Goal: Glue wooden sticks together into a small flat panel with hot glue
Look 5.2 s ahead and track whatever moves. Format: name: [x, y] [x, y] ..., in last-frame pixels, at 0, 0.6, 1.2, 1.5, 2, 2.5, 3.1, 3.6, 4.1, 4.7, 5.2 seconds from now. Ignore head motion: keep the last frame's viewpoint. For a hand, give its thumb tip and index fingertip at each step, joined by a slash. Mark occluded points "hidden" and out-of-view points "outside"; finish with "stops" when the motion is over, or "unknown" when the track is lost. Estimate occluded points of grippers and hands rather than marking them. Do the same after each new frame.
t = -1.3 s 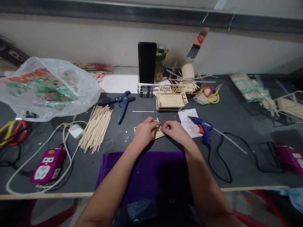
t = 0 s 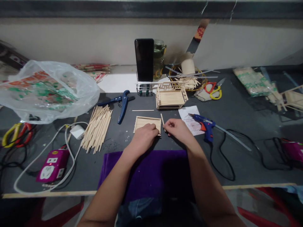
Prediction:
short wooden stick: [163, 122] [157, 126] [152, 139] [152, 138] [152, 138] [152, 138] [158, 136] [159, 136] [159, 136] [159, 137] [163, 133]
short wooden stick: [158, 134] [136, 123] [141, 129] [141, 129] [133, 127] hidden hidden hidden hidden hidden [129, 137]
left hand: [153, 134]/[156, 137] [139, 124]/[139, 127] [145, 135]/[139, 138] [144, 136]/[142, 138] [132, 126]/[132, 129] [146, 130]/[146, 131] [151, 136]/[153, 138] [151, 136]/[153, 137] [151, 136]/[153, 137] [151, 136]/[153, 138] [162, 134]/[163, 135]
right hand: [164, 126]/[166, 130] [162, 127]/[159, 128] [157, 135]/[158, 138] [157, 135]/[158, 138] [158, 135]/[159, 138] [158, 135]/[158, 137] [171, 132]/[168, 132] [166, 136]/[163, 135] stops

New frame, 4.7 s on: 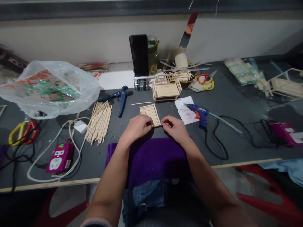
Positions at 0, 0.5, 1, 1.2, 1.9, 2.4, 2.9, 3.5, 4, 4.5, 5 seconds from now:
short wooden stick: [157, 125] [160, 120] [161, 120] [161, 120] [160, 121] [151, 118] [98, 103] [98, 104] [92, 108] [126, 107] hidden
blue pipe cutter: [120, 96] [120, 96] [120, 96] [120, 96] [120, 96] [120, 96] [120, 96] [118, 94] [125, 88] [139, 106] [136, 110]
left hand: [150, 125]/[152, 127] [159, 121]/[160, 123] [159, 121]/[162, 122] [160, 121]/[161, 122] [159, 122]/[163, 123] [153, 118]/[156, 119] [100, 101]/[99, 103] [98, 103]/[100, 104] [81, 105]/[83, 107] [125, 105]/[126, 108] [129, 107]/[127, 109]
right hand: [163, 123]/[161, 124] [163, 121]/[161, 122] [164, 121]/[161, 122] [165, 120]/[162, 121] [164, 122]/[162, 124] [169, 118]/[165, 114] [125, 113]/[124, 106] [117, 107]/[120, 99] [138, 103]/[134, 88] [158, 118]/[154, 106] [152, 117]/[148, 108]

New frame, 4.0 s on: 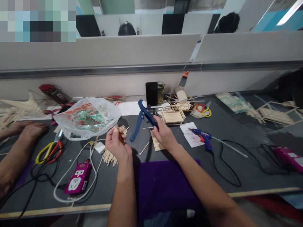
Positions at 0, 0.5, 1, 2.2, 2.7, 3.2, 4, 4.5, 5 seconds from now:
short wooden stick: [124, 130] [147, 130] hidden hidden hidden hidden hidden hidden hidden
blue pipe cutter: [145, 115] [154, 129] [152, 133] [148, 144] [139, 142] [139, 140] [143, 138] stops
miniature wooden stick bench: [172, 116] [172, 116] [172, 116] [150, 112] [130, 104] [132, 104] stops
woven basket of stick offcuts: [183, 105] [183, 105] [183, 105] [183, 105] [183, 105] [183, 105] [182, 108] [181, 113] [181, 114]
left hand: [119, 128]/[118, 129] [147, 129]/[146, 131] [150, 130]/[147, 131] [149, 131]/[149, 135] [137, 129]/[138, 135] [137, 128]/[138, 134] [144, 127]/[144, 130] [146, 128]/[146, 130] [148, 127]/[147, 129]
right hand: [156, 127]/[152, 116] [172, 139]/[168, 129] [167, 139]/[162, 131] [159, 110]/[157, 108] [137, 104]/[137, 104] [141, 106]/[141, 106] [179, 116]/[179, 115] [183, 122]/[181, 123] [206, 140]/[204, 134]

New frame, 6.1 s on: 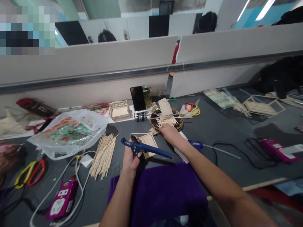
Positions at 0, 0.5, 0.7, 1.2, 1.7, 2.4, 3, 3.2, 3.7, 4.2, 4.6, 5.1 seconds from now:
short wooden stick: hidden hidden hidden hidden [149, 122] [155, 137] [155, 139] [155, 139] [158, 126] [160, 117] [161, 120] [154, 126]
blue pipe cutter: [137, 146] [135, 133] [139, 129] [151, 128] [166, 139] [165, 147] [165, 149] [165, 149] [167, 136] [167, 122] [168, 124] [187, 123]
left hand: [138, 139]/[137, 139] [135, 129]/[133, 132] [139, 121]/[138, 125] [149, 116]/[149, 119] [151, 123]/[152, 126] [155, 135]/[153, 138] [156, 136]/[151, 140] [156, 137]/[152, 140] [159, 123]/[157, 127] [164, 113]/[159, 116] [165, 118]/[161, 120] [158, 123]/[157, 119]
right hand: [163, 131]/[161, 132] [144, 158]/[149, 131] [146, 151]/[155, 121] [156, 138]/[162, 113] [174, 143]/[168, 123] [173, 150]/[165, 128] [175, 152]/[164, 130] [174, 152]/[164, 131] [172, 141]/[166, 132] [171, 128]/[168, 127] [172, 130]/[170, 132] [183, 128]/[178, 126]

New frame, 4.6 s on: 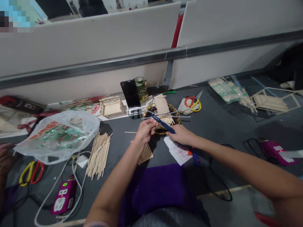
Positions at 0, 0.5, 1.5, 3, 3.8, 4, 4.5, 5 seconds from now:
short wooden stick: [155, 123] [148, 130] [144, 157] [147, 163] [148, 163] [149, 163] [149, 162] [147, 160]
blue pipe cutter: [163, 124] [184, 128] [152, 186] stops
left hand: [160, 121]/[155, 123] [152, 127]/[151, 121] [148, 164]/[148, 153] [142, 166]/[143, 165] [142, 165]/[144, 165] [142, 165]/[144, 165] [142, 166]/[144, 164] [139, 164]/[142, 161]
right hand: [167, 133]/[166, 134] [178, 136]/[174, 131] [150, 163]/[145, 162] [153, 160]/[153, 160] [154, 160]/[152, 159] [156, 160]/[154, 160] [156, 159]/[156, 161] [154, 157]/[154, 160]

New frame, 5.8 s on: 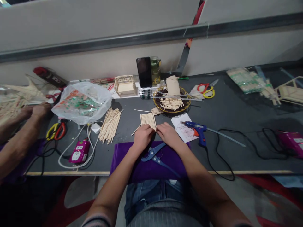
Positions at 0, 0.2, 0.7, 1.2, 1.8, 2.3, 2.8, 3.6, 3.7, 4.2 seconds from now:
short wooden stick: [154, 131] [154, 131] [154, 131] [154, 131] [148, 124] [138, 110] [154, 100] [155, 97] [155, 97] [151, 99]
blue pipe cutter: [153, 154] [153, 154] [153, 154] [153, 154] [153, 154] [170, 126] [165, 114] [164, 112] stops
left hand: [154, 131]/[154, 133] [154, 131]/[154, 133] [155, 131]/[155, 133] [155, 130]/[155, 131] [151, 122]/[152, 124] [140, 110]/[142, 113] [155, 102]/[156, 107] [157, 100]/[158, 104] [157, 100]/[158, 104] [157, 100]/[156, 107]
right hand: [158, 131]/[157, 133] [163, 132]/[161, 132] [166, 145]/[163, 141] [166, 146]/[163, 140] [165, 169]/[159, 142] [183, 140]/[174, 122] [173, 122]/[170, 109] [172, 118]/[168, 104] [172, 118]/[169, 104] [171, 117]/[167, 108]

